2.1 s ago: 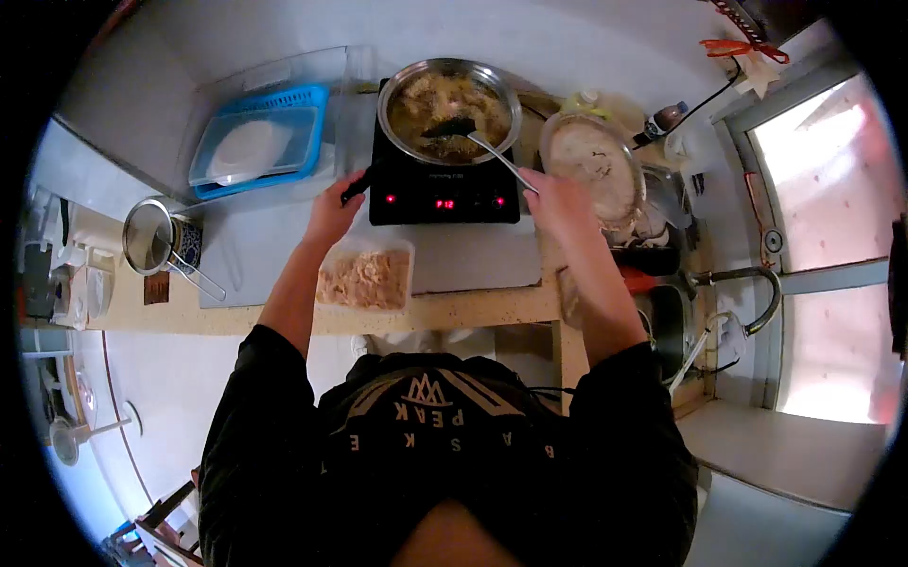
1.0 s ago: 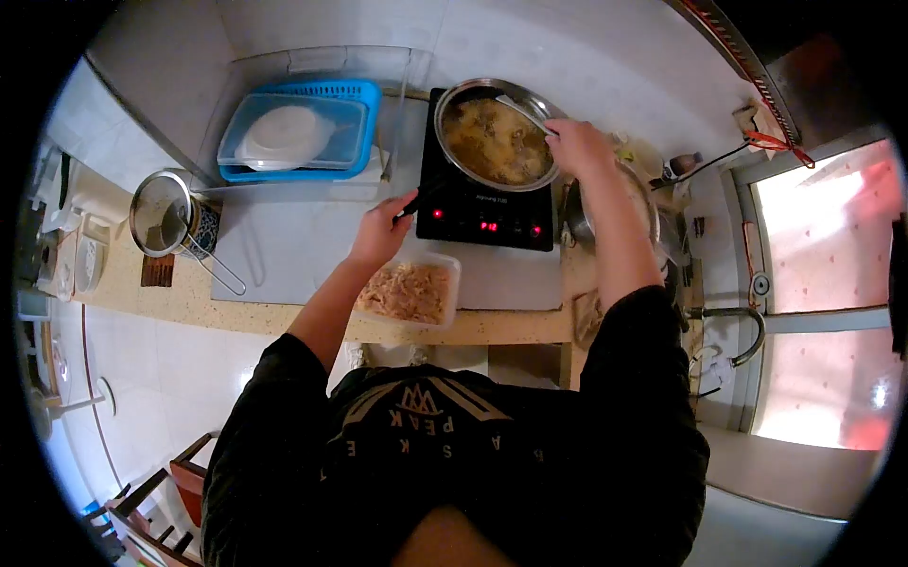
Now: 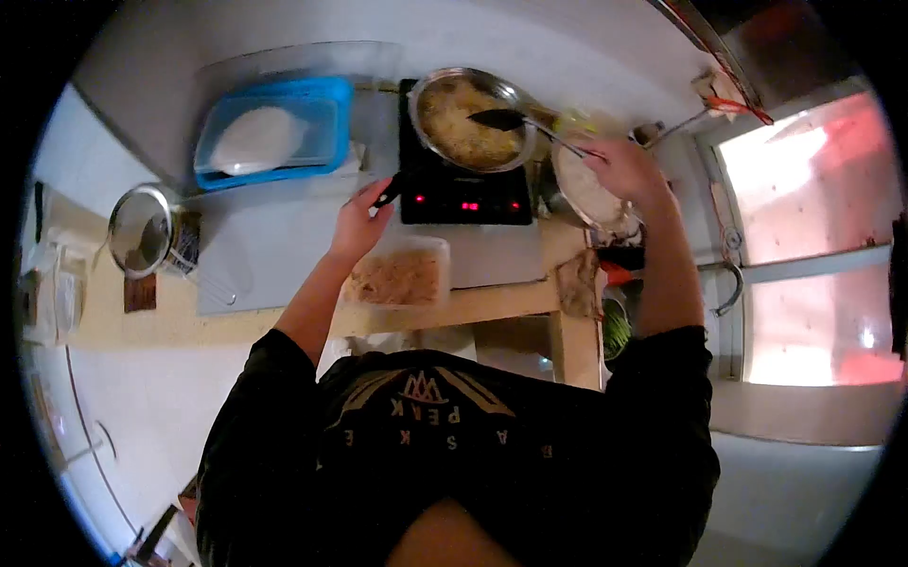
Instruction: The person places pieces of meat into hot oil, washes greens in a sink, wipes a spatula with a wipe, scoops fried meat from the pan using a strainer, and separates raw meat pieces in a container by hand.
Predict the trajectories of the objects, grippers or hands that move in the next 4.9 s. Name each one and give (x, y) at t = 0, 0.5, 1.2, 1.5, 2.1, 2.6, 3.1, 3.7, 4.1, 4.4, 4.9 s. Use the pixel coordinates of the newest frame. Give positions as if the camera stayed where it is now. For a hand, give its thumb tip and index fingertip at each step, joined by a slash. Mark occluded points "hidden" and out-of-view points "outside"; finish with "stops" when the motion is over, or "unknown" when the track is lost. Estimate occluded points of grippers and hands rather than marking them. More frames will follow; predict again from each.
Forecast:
black spatula with steel handle: (536, 126) (531, 103) (549, 93) (554, 92) (553, 104) (583, 113) (569, 94) (574, 115) (567, 126) (570, 102) (570, 109)
steel mesh strainer: (145, 232) (145, 232) (128, 255) (233, 148) (472, 73) (473, 84) (474, 98) (479, 104) stops
left hand: (388, 204)/(390, 178) (198, 285)/(182, 291) (196, 294)/(193, 287) (284, 271)/(284, 258) (412, 121)/(405, 125) (413, 121)/(406, 121) (427, 140)/(422, 145) (431, 141)/(427, 147) (445, 145)/(439, 149) (442, 152)/(440, 158) (436, 157)/(433, 160)
right hand: (591, 159)/(585, 147) (580, 148)/(579, 136) (591, 111)/(583, 106) (595, 121)/(586, 113) (593, 138)/(581, 128) (621, 137)/(612, 132) (603, 110)/(596, 105) (605, 116)/(597, 112) (610, 125)/(600, 126) (610, 115)/(599, 104) (603, 127)/(593, 118)

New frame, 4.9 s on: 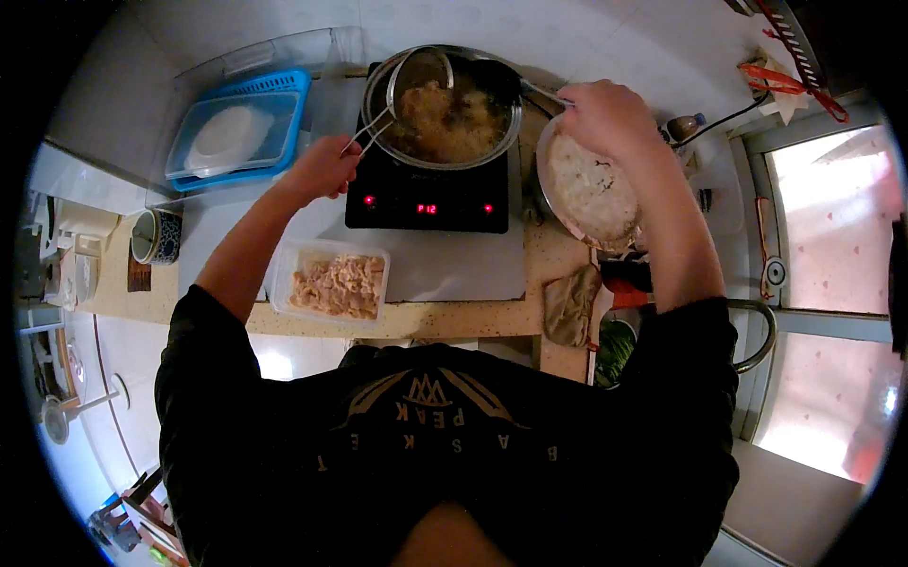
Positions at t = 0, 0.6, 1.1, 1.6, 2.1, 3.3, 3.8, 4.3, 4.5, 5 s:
black spatula with steel handle: (531, 86) (533, 94) (536, 109) (519, 152) (523, 135) (510, 155) (539, 160) (536, 96) (525, 81) (520, 90)
steel mesh strainer: (420, 89) (424, 102) (428, 96) (418, 73) (427, 87) (425, 73) (421, 75) (427, 93) (416, 89) (408, 64)
left hand: (358, 160)/(359, 162) (379, 163)/(382, 170) (389, 182)/(391, 187) (391, 164)/(391, 169) (399, 173)/(399, 177) (398, 166)/(398, 172) (401, 169)/(398, 174) (402, 182)/(400, 186) (391, 185)/(388, 189) (376, 166)/(375, 173)
right hand: (578, 110)/(570, 98) (603, 121)/(592, 110) (597, 132)/(587, 119) (592, 190)/(579, 180) (599, 178)/(587, 167) (566, 208)/(559, 194) (593, 220)/(587, 203) (591, 167)/(587, 140) (578, 133)/(566, 112) (558, 77)/(557, 74)

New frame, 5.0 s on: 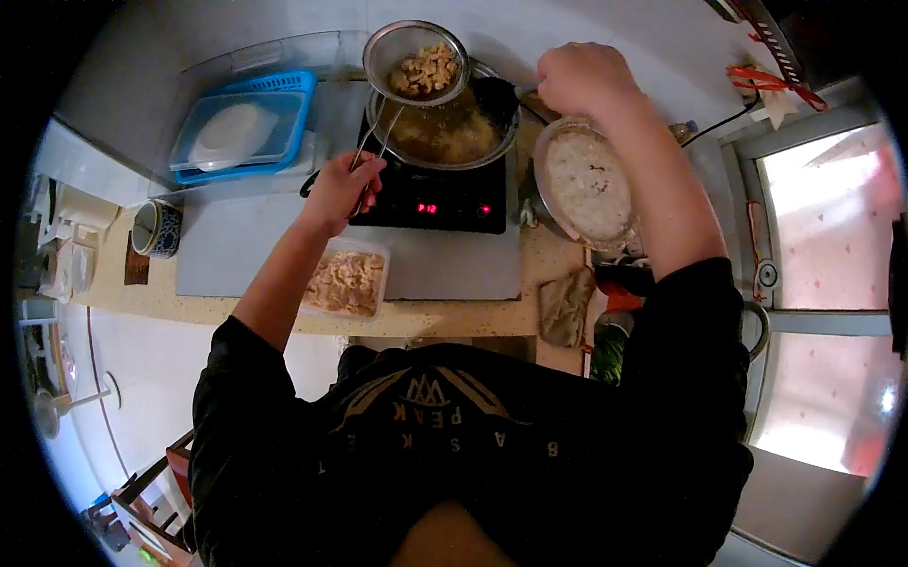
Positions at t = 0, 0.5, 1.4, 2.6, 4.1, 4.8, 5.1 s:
black spatula with steel handle: (521, 92) (522, 131) (464, 137) (529, 111) (482, 128) (529, 130) (516, 109)
steel mesh strainer: (416, 65) (417, 51) (421, 50) (434, 80) (430, 68) (413, 82) (442, 95)
left hand: (381, 161)/(380, 168) (380, 149)/(378, 154) (382, 148)/(378, 156) (402, 161)/(397, 169) (388, 158)/(390, 165) (383, 166)/(381, 171) (402, 176)/(398, 180)
right hand: (557, 80)/(556, 77) (583, 112)/(577, 117) (528, 153)/(516, 150) (596, 147)/(583, 136) (519, 148)/(515, 142) (578, 159)/(571, 153) (553, 146)/(549, 130)

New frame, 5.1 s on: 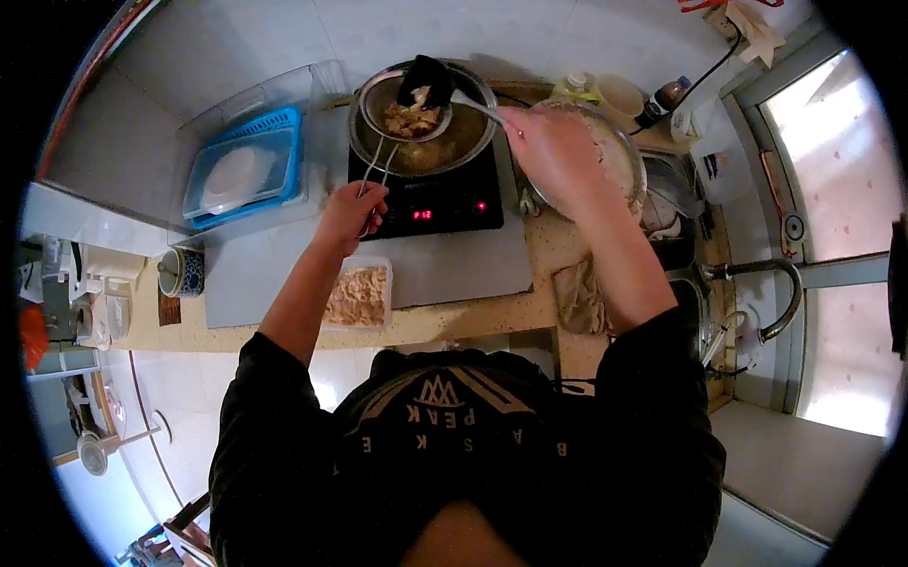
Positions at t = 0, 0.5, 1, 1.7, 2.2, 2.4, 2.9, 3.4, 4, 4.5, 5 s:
black spatula with steel handle: (468, 102) (501, 93) (485, 115) (443, 132) (466, 129) (483, 126) (489, 94) (491, 71) (487, 130) (438, 123) (471, 96)
steel mesh strainer: (406, 105) (389, 104) (371, 77) (369, 72) (370, 69) (374, 70) (399, 93) (401, 110) (380, 61) stops
left hand: (383, 189)/(382, 194) (367, 190)/(366, 195) (351, 168)/(352, 173) (343, 166)/(346, 171) (350, 160)/(350, 166) (355, 158)/(354, 165) (377, 174)/(377, 180) (376, 188)/(378, 194) (340, 150)/(348, 157) stops
right hand: (513, 129)/(508, 114) (549, 104)/(539, 93) (526, 77)/(526, 76) (495, 126)/(493, 125) (529, 135)/(522, 132) (551, 135)/(546, 132) (560, 92)/(555, 89) (545, 95)/(542, 86) (520, 90)/(527, 94) (479, 111)/(481, 113) (512, 94)/(517, 95)

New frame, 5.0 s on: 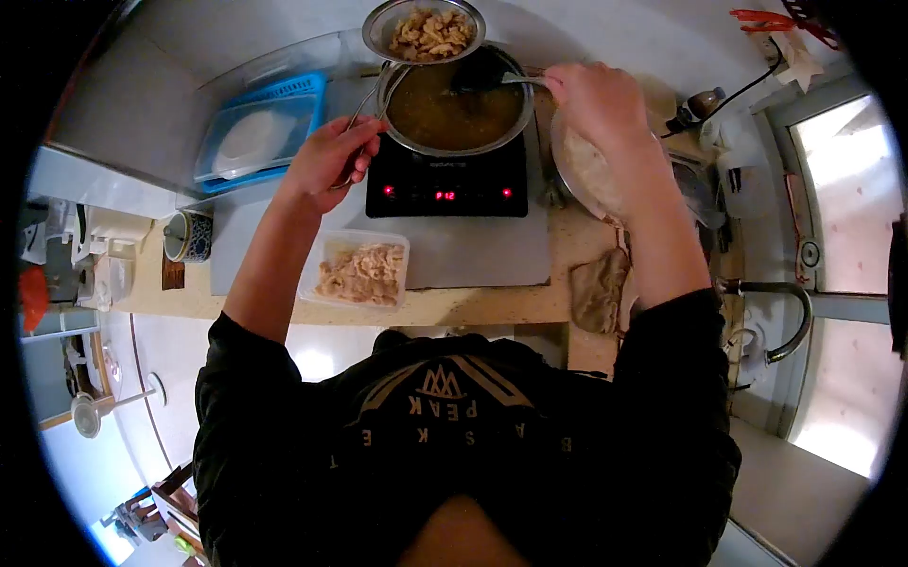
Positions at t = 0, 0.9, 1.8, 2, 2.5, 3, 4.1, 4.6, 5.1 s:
black spatula with steel handle: (514, 79) (481, 96) (492, 91) (489, 108) (482, 123) stops
steel mesh strainer: (423, 31) (424, 38) (431, 46) (433, 56) (425, 60) (428, 71) (376, 90) (384, 84) (402, 35)
blue and white patterned ceramic jar: (187, 237) (187, 237) (187, 237) (187, 237) (187, 237) (187, 237) (190, 237) (174, 250) (285, 160)
left hand: (374, 123)/(381, 128) (377, 134)/(384, 139) (389, 135)/(399, 141) (394, 141)/(402, 146) (394, 149)/(400, 155) (414, 165)/(428, 174) (180, 248)/(180, 241) (161, 267)/(162, 253) (240, 184)/(250, 153)
right hand: (557, 83)/(560, 84) (516, 99)/(523, 100) (548, 146)/(537, 125) (538, 173)/(525, 154) (524, 184)/(509, 159) (410, 153)/(402, 147) (411, 149)/(406, 141) (412, 153)/(405, 145) (440, 126)/(426, 121)

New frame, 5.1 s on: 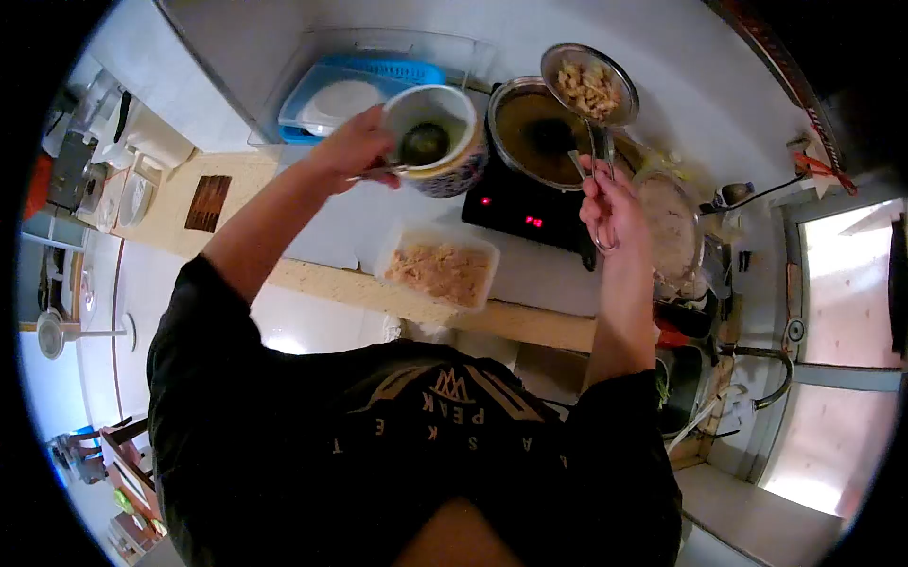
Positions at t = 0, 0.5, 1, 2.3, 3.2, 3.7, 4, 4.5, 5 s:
black spatula with steel handle: (580, 167) (580, 167) (580, 167) (580, 167) (575, 162) (577, 166) (590, 179) (597, 191) (577, 151)
steel mesh strainer: (590, 86) (574, 95) (307, 101) (218, 168) stops
blue and white patterned ceramic jar: (436, 139) (537, 150) (359, 167) (247, 194) stops
left hand: (397, 142)/(404, 116) (519, 131)/(517, 111) (317, 153)/(326, 146) (222, 218)/(225, 213) (292, 258)/(311, 260) (587, 248)/(577, 240) (592, 233)/(580, 231) (553, 224)/(546, 230) (510, 200)/(501, 210)
right hand: (601, 171)/(587, 162) (627, 217)/(602, 205) (393, 197)/(372, 202) (240, 209)/(240, 214) (567, 202)/(574, 186) (605, 226)/(608, 200) (626, 241)/(621, 216) (640, 254)/(633, 230) (608, 206)/(602, 185)

